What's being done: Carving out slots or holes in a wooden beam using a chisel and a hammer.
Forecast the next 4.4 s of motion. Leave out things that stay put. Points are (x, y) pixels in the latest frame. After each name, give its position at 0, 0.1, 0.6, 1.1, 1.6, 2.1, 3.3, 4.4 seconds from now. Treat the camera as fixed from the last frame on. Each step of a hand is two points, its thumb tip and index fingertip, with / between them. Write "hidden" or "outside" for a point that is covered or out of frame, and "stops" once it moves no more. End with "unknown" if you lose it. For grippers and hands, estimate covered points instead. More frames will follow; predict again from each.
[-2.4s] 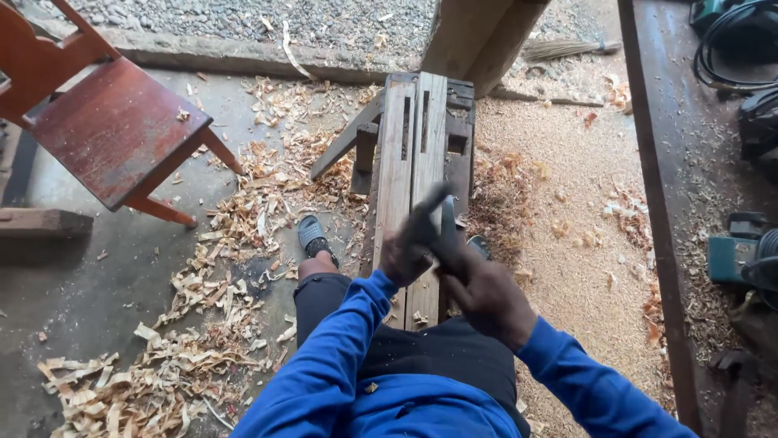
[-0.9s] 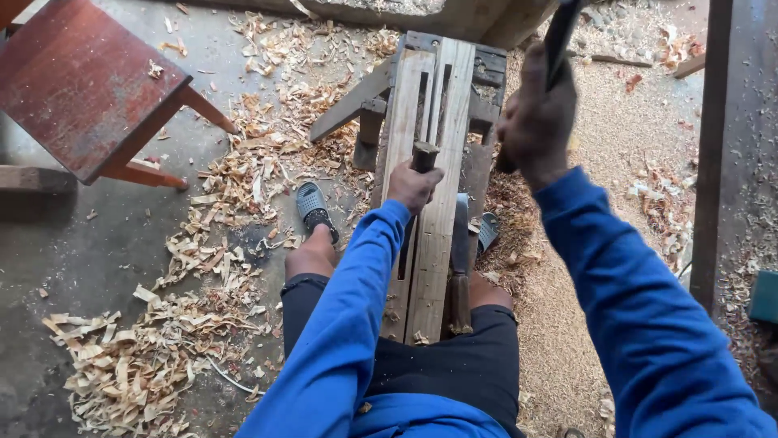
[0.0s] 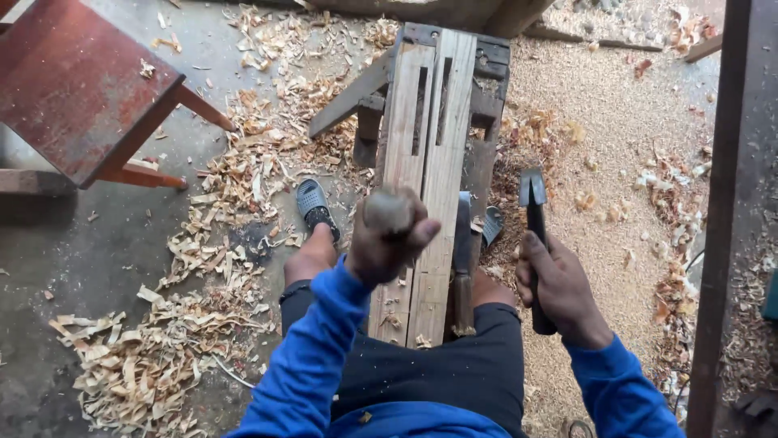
claw hammer: (536, 231) (529, 243) (568, 209) (541, 84) (573, 37) (583, 45) (450, 166) (457, 199)
narrow chisel with round worn wooden handle: (389, 219) (406, 198) (425, 184) (430, 175) (433, 174) (430, 200) (422, 169) (419, 176)
left hand: (436, 224)/(419, 231) (439, 199)/(426, 200) (451, 185)/(442, 181) (450, 182)/(443, 187) (453, 178)/(444, 185) (451, 207)/(442, 212) (438, 179)/(431, 184) (437, 185)/(428, 192)
right hand: (527, 231)/(519, 249) (524, 253)/(513, 269) (563, 231)/(545, 231) (531, 94)/(530, 119) (557, 40)/(538, 57) (574, 56)/(570, 66) (455, 193)/(457, 187) (453, 229)/(462, 219)

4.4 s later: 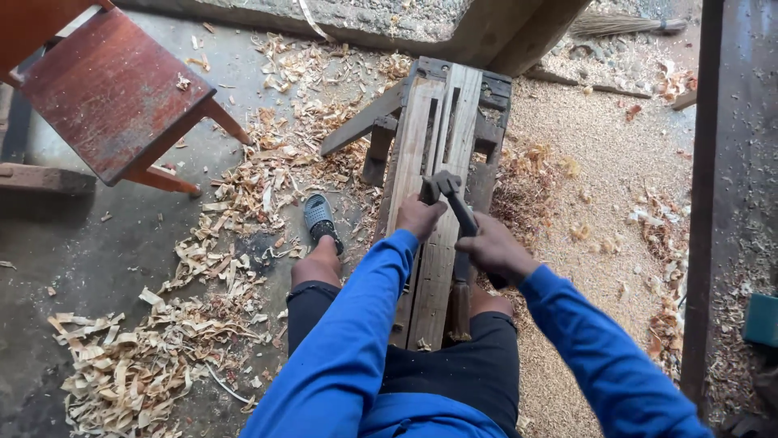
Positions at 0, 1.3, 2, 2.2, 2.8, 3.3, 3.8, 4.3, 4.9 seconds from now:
claw hammer: (463, 217) (520, 372) (518, 364) (531, 350) outside outside (518, 304) (516, 330) (530, 378)
narrow chisel with round worn wooden handle: (428, 196) (425, 287) (446, 288) (448, 285) (455, 270) (470, 308) (447, 292) (440, 233) (444, 306)
left hand: (444, 204)/(435, 211) (455, 293)/(443, 291) (475, 293)/(464, 289) (477, 291)/(465, 286) (481, 279)/(471, 274) (490, 320)/(483, 306) (472, 304)/(463, 291) (470, 230)/(461, 223) (474, 295)/(462, 291)
right hand: (459, 244)/(467, 236) (497, 374)/(505, 376) (492, 370)/(502, 375) (502, 360)/(512, 363) outside outside (508, 361)/(529, 357) (500, 365)/(500, 360) (523, 376)/(507, 384)

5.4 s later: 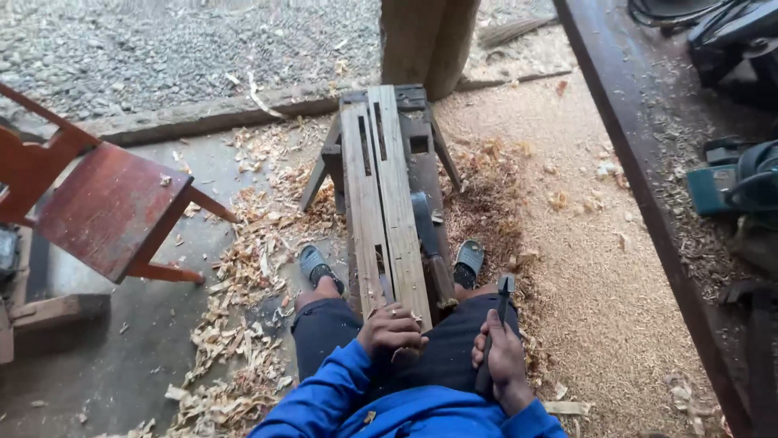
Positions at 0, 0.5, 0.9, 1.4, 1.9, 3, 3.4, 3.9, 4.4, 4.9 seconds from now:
claw hammer: (500, 314) (508, 314) (501, 317) (493, 325) (489, 320) (484, 318) (483, 314) (470, 202) (380, 270) (416, 232)
narrow chisel with round worn wooden handle: (395, 319) (393, 232) (342, 250) (362, 263) (351, 254) (333, 228) (355, 243) (369, 254) (367, 272) (372, 220)
left hand: (422, 345)/(420, 339) (408, 224)/(396, 217) (376, 238)/(362, 236) (389, 247)/(371, 244) (379, 239)/(354, 232) (353, 208)/(350, 221) (378, 236)/(369, 240) (394, 250)/(382, 250) (395, 255)/(386, 256) (390, 214)/(386, 214)
right hand: (495, 312)/(484, 330) (505, 310)/(491, 327) (499, 312)/(486, 330) (492, 319)/(479, 338) (487, 321)/(476, 341) (481, 313)/(472, 332) (482, 309)/(472, 328) (463, 251)/(454, 253) (406, 279)/(417, 276) (420, 260)/(427, 266)

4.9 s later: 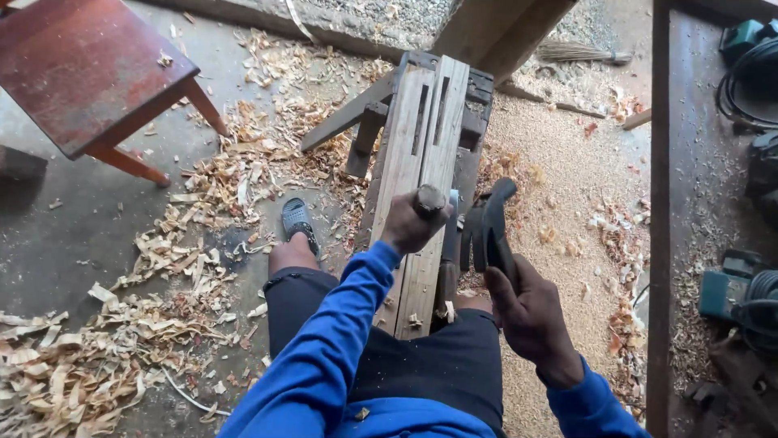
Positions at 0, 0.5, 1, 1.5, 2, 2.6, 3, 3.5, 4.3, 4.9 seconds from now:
claw hammer: (492, 240) (480, 168) (475, 48) (435, 89) (463, 59) (450, 86) (461, 93) (523, 262) (474, 334) (432, 362)
narrow chisel with round worn wooden handle: (427, 204) (431, 186) (413, 145) (411, 153) (413, 158) (411, 164) (414, 178) (380, 114) (405, 335) (410, 318)
left hand: (450, 205)/(442, 203) (455, 182)/(448, 181) (432, 138)/(426, 136) (432, 151)/(425, 152) (436, 157)/(427, 156) (432, 168)/(423, 176) (433, 184)/(423, 190) (422, 106)/(405, 120) (423, 347)/(425, 335) (423, 336)/(427, 328)
right hand: (492, 271)/(489, 276) (481, 191)/(473, 202) (479, 62)/(478, 91) (441, 132)/(460, 145) (460, 67)/(463, 91) (439, 112)/(458, 142) (454, 102)/(459, 130) (525, 263)/(508, 284) (466, 360)/(470, 371) (451, 387)/(462, 372)

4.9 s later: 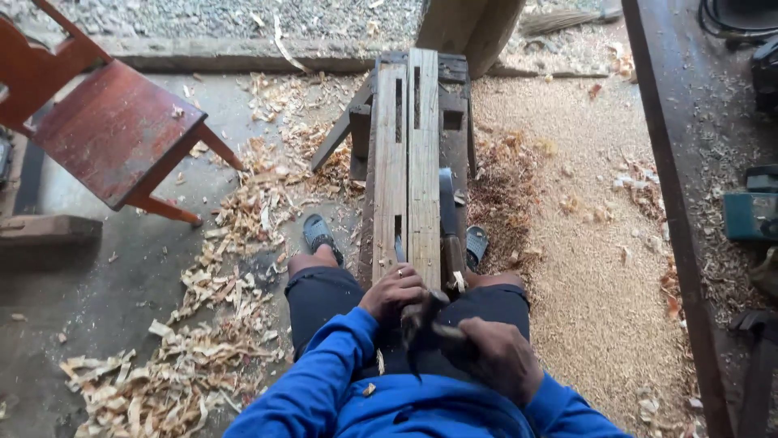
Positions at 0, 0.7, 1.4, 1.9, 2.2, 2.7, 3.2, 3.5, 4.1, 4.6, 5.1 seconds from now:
claw hammer: (435, 331) (430, 309) (442, 368) (462, 395) (444, 318) (463, 296) (496, 309) (501, 302) (495, 263) (518, 262) (456, 210)
narrow chisel with round worn wooden handle: (406, 292) (404, 274) (414, 286) (415, 285) (411, 278) (414, 285) (418, 155) (414, 189) (416, 194) (396, 200) (414, 211)
left hand: (421, 307)/(424, 299) (424, 294)/(432, 288) (434, 299)/(430, 290) (425, 296)/(434, 290) (422, 294)/(429, 285) (425, 295)/(426, 288) (458, 159)/(439, 152) (445, 189)/(427, 193) (444, 193)/(428, 196) (421, 192)/(408, 196) (428, 217)/(425, 211)
right hand: (457, 352)/(465, 336) (448, 330)/(459, 317) (455, 372)/(463, 357) (453, 383)/(462, 366) (457, 334)/(466, 317) (456, 314)/(473, 308) (485, 326)/(483, 322) (483, 320)/(481, 315) (480, 290)/(479, 286) (493, 285)/(489, 279) (455, 233)/(463, 230)

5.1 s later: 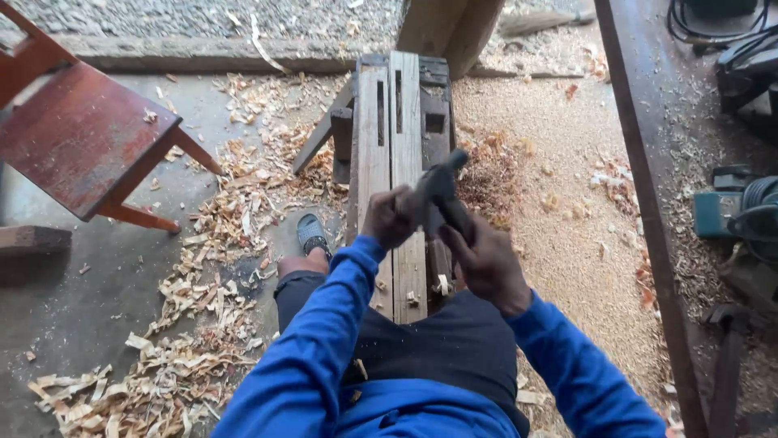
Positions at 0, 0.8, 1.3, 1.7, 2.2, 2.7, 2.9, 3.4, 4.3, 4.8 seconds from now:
claw hammer: (445, 204) (520, 262) (515, 258) (526, 218) (421, 192) (432, 196) (464, 233) (495, 245) (485, 160) (476, 214)
narrow chisel with round worn wooden handle: (402, 207) (398, 191) (393, 179) (390, 176) (387, 197) (397, 228) (392, 207) (383, 167) (394, 198) (394, 250)
left hand: (416, 212)/(413, 206) (425, 186)/(416, 182) (420, 168)/(406, 177) (416, 168)/(405, 171) (413, 188)/(405, 173) (415, 221)/(408, 229) (415, 187)/(405, 197) (411, 159)/(400, 169) (416, 196)/(405, 191) (417, 230)/(397, 233)
right hand: (444, 227)/(452, 225) (516, 274)/(488, 289) (507, 279)/(485, 285) (523, 250)/(494, 250) (430, 223)/(447, 214) (429, 223)/(444, 227) (458, 249)/(455, 270) (489, 269)/(475, 282) (469, 199)/(466, 206) (465, 238)/(469, 251)

